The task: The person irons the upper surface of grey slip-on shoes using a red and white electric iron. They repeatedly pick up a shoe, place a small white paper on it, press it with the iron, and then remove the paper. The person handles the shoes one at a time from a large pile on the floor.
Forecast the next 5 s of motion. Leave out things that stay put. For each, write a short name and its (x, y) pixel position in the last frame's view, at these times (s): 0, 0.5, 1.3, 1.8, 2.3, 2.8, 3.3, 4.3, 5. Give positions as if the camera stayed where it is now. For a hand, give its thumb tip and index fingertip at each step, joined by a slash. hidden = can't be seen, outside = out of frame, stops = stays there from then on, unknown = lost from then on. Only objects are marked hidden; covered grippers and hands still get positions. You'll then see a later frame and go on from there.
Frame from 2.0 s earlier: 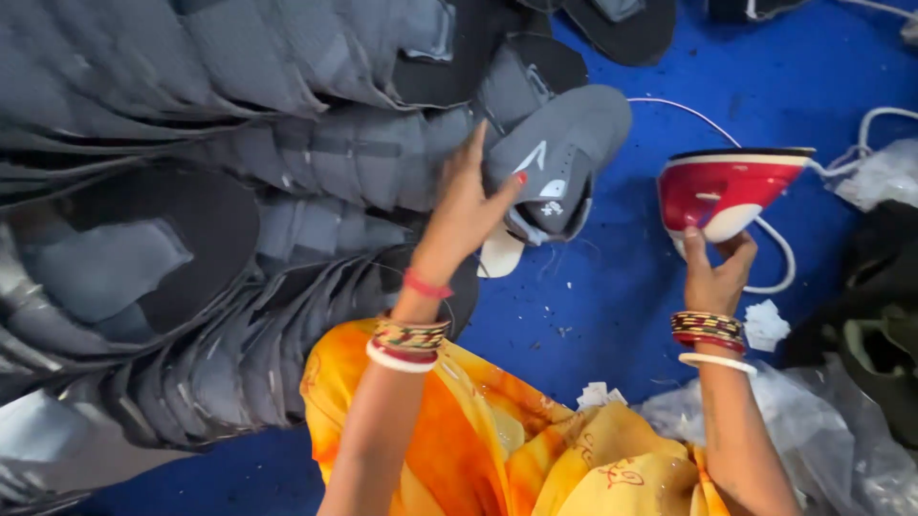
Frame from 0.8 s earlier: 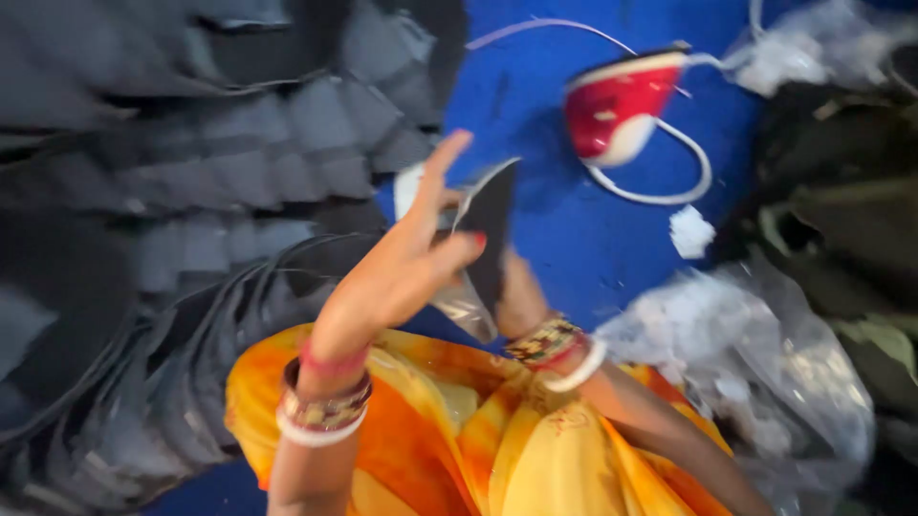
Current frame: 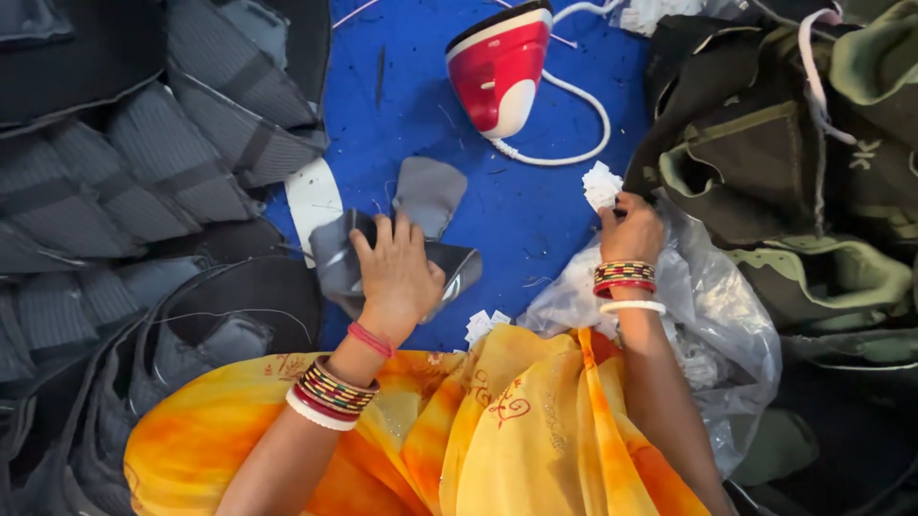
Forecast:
red and white electric iron: (499, 69) (499, 69) (499, 69) (483, 85) (434, 177) (408, 193) (420, 215) (458, 95) (474, 118)
grey shoe upper: (399, 251) (394, 257) (392, 270) (394, 269) (390, 274) (391, 268) (394, 268) hidden hidden
grey shoe upper: (251, 86) (251, 86) (251, 86) (251, 86) (251, 86) (251, 86) (251, 86) (251, 86) (228, 38)
small white paper label: hidden (528, 206) (418, 192) (418, 192) (418, 192) hidden hidden hidden hidden
left hand: (431, 263)/(412, 228) (430, 270)/(417, 218) (435, 268)/(404, 196) (436, 268)/(406, 198) (432, 268)/(407, 222) (431, 267)/(409, 255) (436, 265)/(411, 254) outside (269, 196)/(272, 150)
right hand: (604, 211)/(622, 196) (539, 202)/(535, 197) (442, 191)/(444, 171) (485, 99)/(497, 87) (408, 166)/(454, 153) (392, 191)/(438, 173) (415, 212)/(448, 189) (488, 122)/(501, 97) (287, 83)/(290, 61)

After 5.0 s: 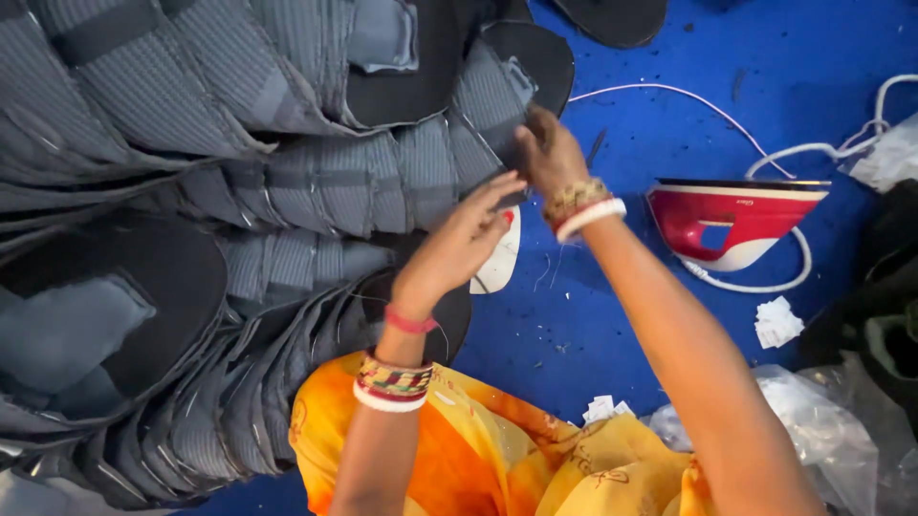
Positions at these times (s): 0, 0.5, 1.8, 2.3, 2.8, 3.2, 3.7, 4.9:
red and white electric iron: (732, 222) (732, 222) (732, 222) (732, 222) (732, 222) (732, 222) (718, 195) (587, 279)
grey shoe upper: (509, 93) (514, 189) (544, 328) (539, 330) (529, 332) (533, 333) (533, 333) (535, 355)
small white paper label: hidden hidden hidden (625, 347) (571, 285) (572, 276) (577, 281) hidden
left hand: (506, 218)/(520, 185) (445, 161)/(485, 154) (558, 338)/(562, 297) (558, 337)/(560, 295) (560, 339)/(557, 294) (566, 334)/(562, 280) (568, 336)/(563, 282) (556, 344)/(539, 302)
right hand: (526, 134)/(531, 118) (588, 260)/(596, 259) (625, 397)/(634, 380) (630, 346)/(621, 340) (579, 281)/(572, 271) (585, 273)/(586, 264) (699, 219)/(720, 211) (554, 261)/(594, 264)

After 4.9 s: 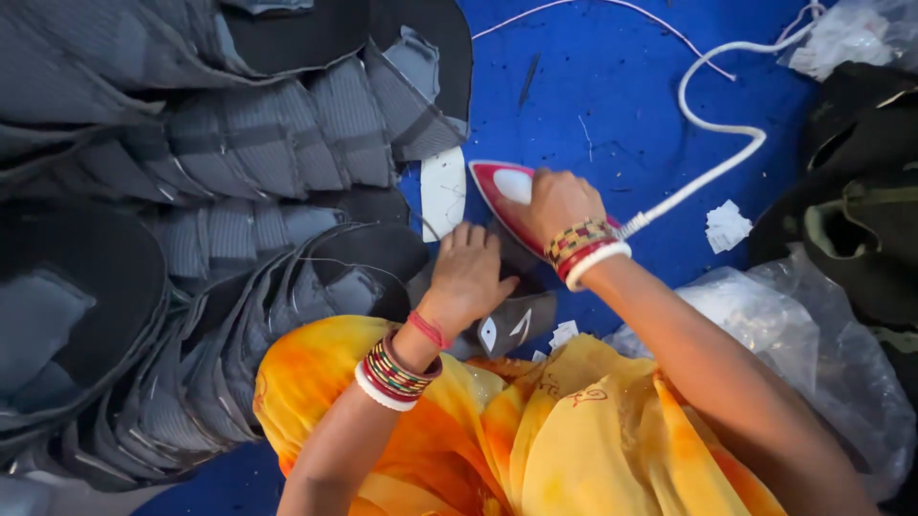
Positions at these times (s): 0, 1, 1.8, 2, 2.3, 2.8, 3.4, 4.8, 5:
red and white electric iron: (531, 208) (630, 81) (657, 97) stops
grey shoe upper: (485, 294) (241, 129) hidden hidden hidden hidden hidden hidden hidden
grey shoe upper: (419, 83) (419, 83) (419, 83) (417, 57) (465, 102) (494, 187) (507, 251) stops
left hand: (515, 281)/(492, 242) (136, 283)/(96, 264) (422, 176)/(424, 158) (411, 174)/(401, 148) (391, 135)/(420, 152) (443, 178)/(458, 184) (545, 264)/(544, 220) (547, 267)/(537, 207) (550, 266)/(535, 220)
right hand: (499, 197)/(541, 194) (616, 117)/(636, 99) (485, 171)/(495, 140) (425, 98)/(430, 78) (501, 174)/(511, 161) (488, 249)/(520, 177) (676, 219)/(677, 187) (740, 362)/(744, 359) (721, 330)/(712, 320)

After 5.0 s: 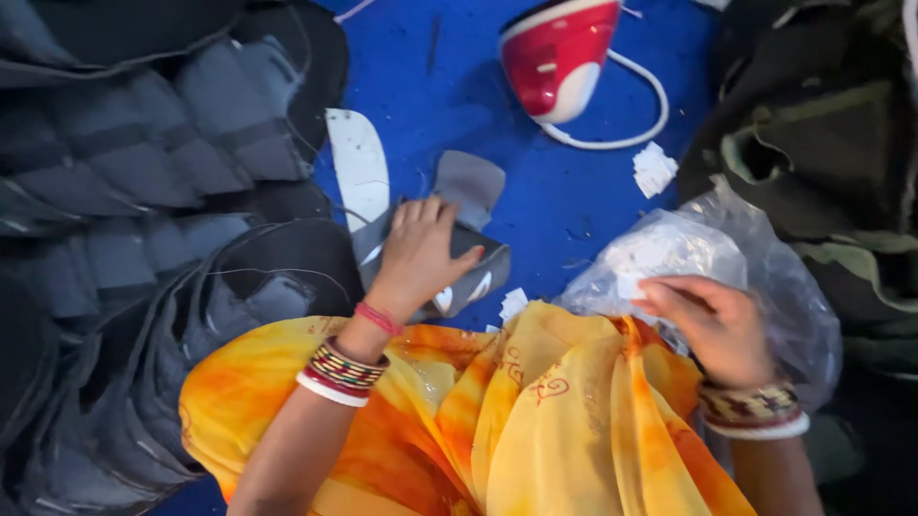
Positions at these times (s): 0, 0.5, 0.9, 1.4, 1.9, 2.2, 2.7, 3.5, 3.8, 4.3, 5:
red and white electric iron: (559, 57) (559, 57) (559, 57) (568, 57) (498, 162) (485, 129) (457, 164) (458, 99) (545, 31) (547, 46) (547, 46)
grey shoe upper: (433, 247) (424, 247) (425, 250) (431, 255) (426, 253) (427, 247) (426, 257) (432, 262) outside hidden hidden
grey shoe upper: (287, 89) (287, 89) (287, 89) (287, 89) (287, 89) (287, 89) (287, 89) (287, 89) (287, 89) (287, 89) (407, 100)
small white paper label: (631, 287) (463, 185) (462, 176) (462, 180) (462, 180) (462, 180) (462, 180) (462, 180) hidden hidden hidden
left hand: (478, 251)/(456, 205) (477, 255)/(450, 206) (486, 255)/(458, 180) (490, 256)/(459, 185) (489, 256)/(460, 185) (486, 254)/(456, 216) (482, 252)/(451, 223) (448, 235)/(397, 187) outside (335, 181)/(341, 164) (360, 181)/(375, 169)
right hand: (652, 293)/(643, 284) (477, 182)/(474, 175) (475, 171)/(476, 164) (552, 111)/(571, 89) (472, 162)/(519, 152) (456, 122)/(499, 109) (431, 159)/(473, 144) (439, 84)/(474, 72) (534, 73)/(545, 44) (481, 144)/(492, 144) (484, 42)/(450, 68)

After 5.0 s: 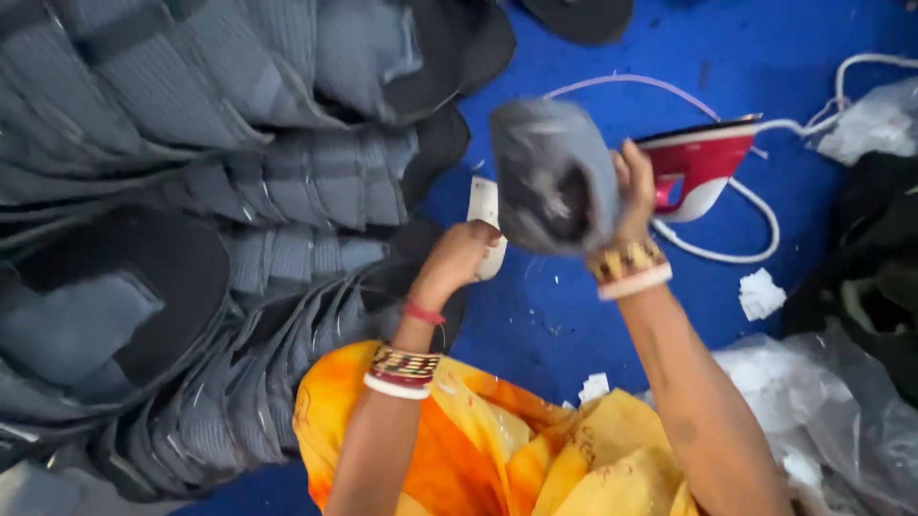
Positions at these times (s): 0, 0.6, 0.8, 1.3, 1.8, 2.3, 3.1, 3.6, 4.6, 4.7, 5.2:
grey shoe upper: (556, 175) (553, 215) (569, 243) (587, 294) (573, 303) (574, 302) (542, 305) (542, 300) (541, 300) (542, 301) (534, 303)
left hand: (483, 229)/(495, 222) (485, 206)/(492, 186) (527, 210)/(539, 178) (636, 276)/(637, 231) (555, 313)/(565, 318) (564, 318)/(588, 285) (573, 306)/(585, 270) (573, 303)/(585, 264) (576, 306)/(592, 261) stops
right hand: (634, 144)/(599, 158) (527, 285)/(569, 229) (540, 292)/(540, 251) (584, 281)/(585, 255) (738, 331)/(723, 307) (749, 435)/(755, 433) (615, 261)/(614, 254) (618, 270)/(609, 257) (609, 251)/(609, 246) (609, 251)/(609, 246) (682, 189)/(701, 177)

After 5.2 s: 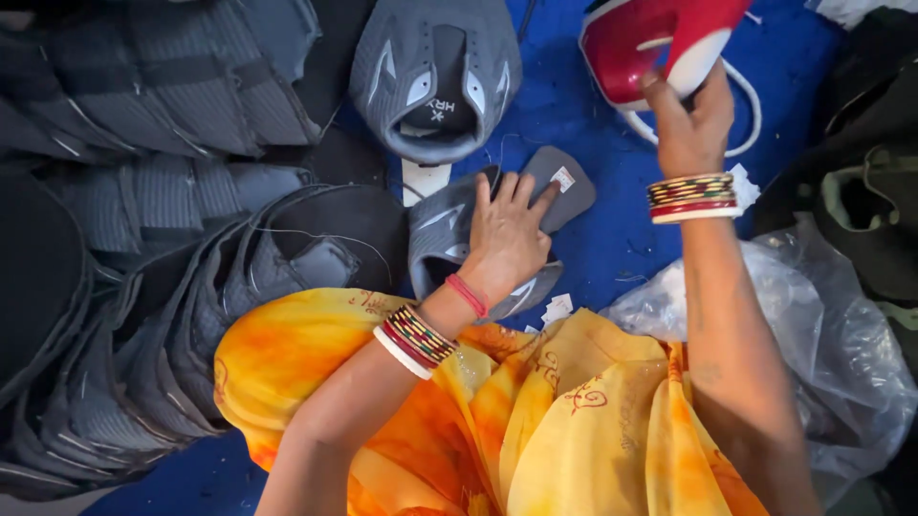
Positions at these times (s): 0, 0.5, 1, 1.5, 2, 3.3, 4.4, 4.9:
red and white electric iron: (660, 50) (614, 181) (604, 154) (590, 156) (582, 193) (684, 34) stops
grey shoe upper: (485, 241) (479, 246) (482, 243) (483, 239) (481, 239) (45, 147) hidden hidden
grey shoe upper: (435, 75) (435, 75) (435, 75) (435, 75) (435, 75) hidden (512, 83) (409, 74)
left hand: (542, 235)/(554, 181) (541, 240)/(551, 185) (540, 238)/(546, 188) (537, 240)/(524, 223) (538, 244)/(527, 211) (226, 172)/(157, 41) (351, 89)/(396, 84) (318, 106)/(305, 116)
right hand: (654, 85)/(677, 68) (571, 181)/(617, 182) (573, 142)/(621, 136) (565, 130)/(609, 126) (552, 184)/(600, 178) (656, 72)/(676, 45) (543, 132)/(530, 123) (479, 179)/(515, 118)

